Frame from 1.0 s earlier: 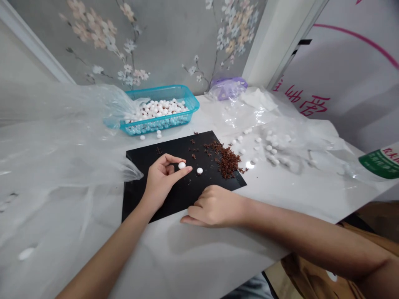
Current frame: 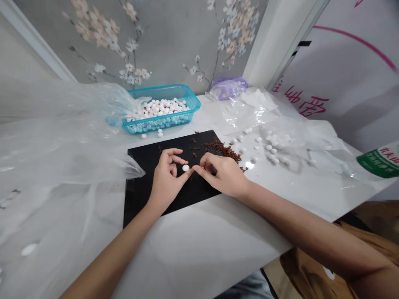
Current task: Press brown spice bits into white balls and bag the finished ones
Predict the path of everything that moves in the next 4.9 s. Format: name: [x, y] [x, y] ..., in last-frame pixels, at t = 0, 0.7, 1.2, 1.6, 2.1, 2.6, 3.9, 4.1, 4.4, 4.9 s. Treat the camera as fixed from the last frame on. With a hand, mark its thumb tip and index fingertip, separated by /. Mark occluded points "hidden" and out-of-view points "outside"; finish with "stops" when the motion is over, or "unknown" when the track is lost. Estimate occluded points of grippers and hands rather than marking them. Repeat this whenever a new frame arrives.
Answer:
white ball: [186, 168] [193, 166] [193, 166] [195, 168] [186, 162] stops
white ball: hidden [165, 156] [165, 156] [165, 156] [165, 156] hidden [196, 174] [195, 170] [186, 162] [191, 164]
left hand: [192, 169]/[182, 155] [193, 170]/[188, 155] [191, 169]/[191, 168] [195, 170]/[194, 169] [187, 168]/[184, 163] [173, 176]/[175, 163] [202, 175]/[201, 173] [198, 170]/[199, 168] [185, 162]/[187, 159] [190, 167]/[193, 161]
right hand: [195, 169]/[202, 169] [194, 169]/[196, 168] [196, 169]/[197, 168] [199, 171]/[198, 171] [226, 167]/[221, 168] [211, 161]/[212, 163] [202, 167]/[204, 166] [202, 167]/[203, 167] [198, 181]/[196, 185] [196, 183]/[188, 185]

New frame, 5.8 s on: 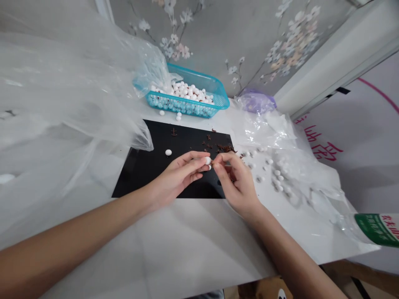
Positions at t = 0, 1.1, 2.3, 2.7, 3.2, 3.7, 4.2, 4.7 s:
white ball: [208, 160] [211, 164] [188, 156] stops
white ball: [168, 152] [168, 152] hidden [208, 159] [209, 166] [208, 168] [212, 173] [200, 172]
left hand: [207, 159]/[208, 157] [210, 163]/[211, 160] [172, 154]/[173, 158] [210, 161]/[208, 157] [207, 166]/[206, 164] [208, 169]/[207, 165] [212, 173]/[212, 169] [199, 174]/[202, 172]
right hand: [217, 165]/[215, 168] [218, 166]/[224, 163] [227, 160]/[226, 160] [226, 157]/[225, 160] [217, 167]/[216, 170] [215, 167]/[216, 171] [216, 174]/[224, 163] [231, 172]/[232, 173]

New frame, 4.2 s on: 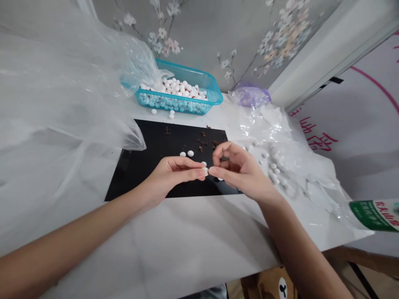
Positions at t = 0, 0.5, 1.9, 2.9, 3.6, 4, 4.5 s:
white ball: [221, 179] [221, 179] [210, 192] [204, 169] [202, 165] stops
white ball: [205, 171] [195, 171] [191, 167] stops
left hand: [206, 172]/[206, 167] [194, 173]/[197, 170] [208, 194]/[214, 192] [206, 168]/[204, 171] [203, 166]/[202, 169] stops
right hand: [210, 172]/[218, 160] [227, 169]/[227, 169] [223, 149]/[225, 151] [211, 172]/[209, 169] [207, 172]/[206, 168] stops

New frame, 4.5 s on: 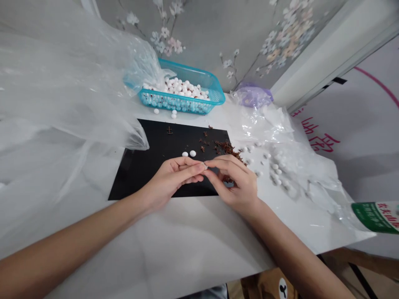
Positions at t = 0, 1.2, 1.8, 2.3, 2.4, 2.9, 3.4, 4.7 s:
white ball: [205, 166] [178, 148] stops
white ball: [156, 111] hidden [193, 137] [210, 156] [211, 157] [217, 162] [217, 166] [217, 170]
left hand: [206, 168]/[204, 169] [163, 116]/[165, 117] [190, 138]/[189, 134] [206, 159]/[202, 154] [207, 161]/[203, 156] [209, 166]/[207, 160] [209, 172]/[209, 166] [205, 176]/[208, 172]
right hand: [209, 172]/[206, 168] [223, 160]/[219, 158] [226, 150]/[218, 153] [226, 152]/[219, 152] [226, 154]/[218, 154] [217, 156]/[213, 162] [214, 162]/[213, 166] [213, 168]/[209, 163]

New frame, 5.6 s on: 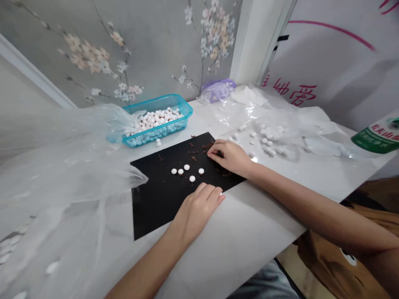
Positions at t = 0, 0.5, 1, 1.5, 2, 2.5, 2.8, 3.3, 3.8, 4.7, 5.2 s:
white ball: [221, 194] [207, 181] stops
white ball: [159, 144] [159, 144] [160, 144] [199, 168] [198, 169] [198, 171] [200, 171] [188, 165] [194, 155] stops
white ball: [158, 140] [158, 140] [158, 140] [158, 140] [158, 140] [158, 140] [158, 140] [158, 140] [163, 140] [195, 173] [197, 174]
left hand: [222, 197]/[221, 200] [200, 176]/[201, 167] [161, 143]/[165, 141] [199, 174]/[195, 168] [196, 173]/[197, 171] [195, 175]/[196, 173] [198, 175]/[198, 172] [187, 168]/[186, 165] [164, 143]/[161, 142] [189, 171]/[192, 185] [192, 172]/[195, 188]
right hand: [211, 154]/[209, 157] [211, 148]/[208, 150] [209, 152]/[203, 150] [205, 161]/[203, 156] [204, 172]/[204, 166] [202, 178]/[208, 173] [206, 174]/[206, 168] [215, 157]/[212, 157] [210, 153]/[209, 156] [199, 167]/[201, 172] [197, 170]/[199, 175]

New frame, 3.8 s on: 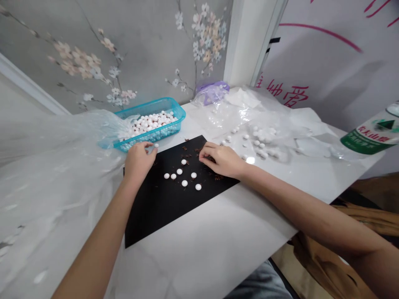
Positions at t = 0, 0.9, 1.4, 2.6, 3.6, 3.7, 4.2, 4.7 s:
white ball: [156, 145] [183, 181] [184, 183] [183, 183] hidden hidden hidden hidden
left hand: [157, 149]/[155, 147] [180, 177]/[184, 191] [183, 178]/[186, 195] [179, 178]/[181, 194] [199, 175]/[190, 164] [196, 171]/[187, 166] [174, 160]/[170, 169] [171, 178]/[164, 185]
right hand: [203, 158]/[202, 161] [188, 174]/[191, 179] [187, 178]/[190, 181] [186, 181]/[193, 180] [202, 158]/[205, 164] [201, 158]/[206, 163] stops

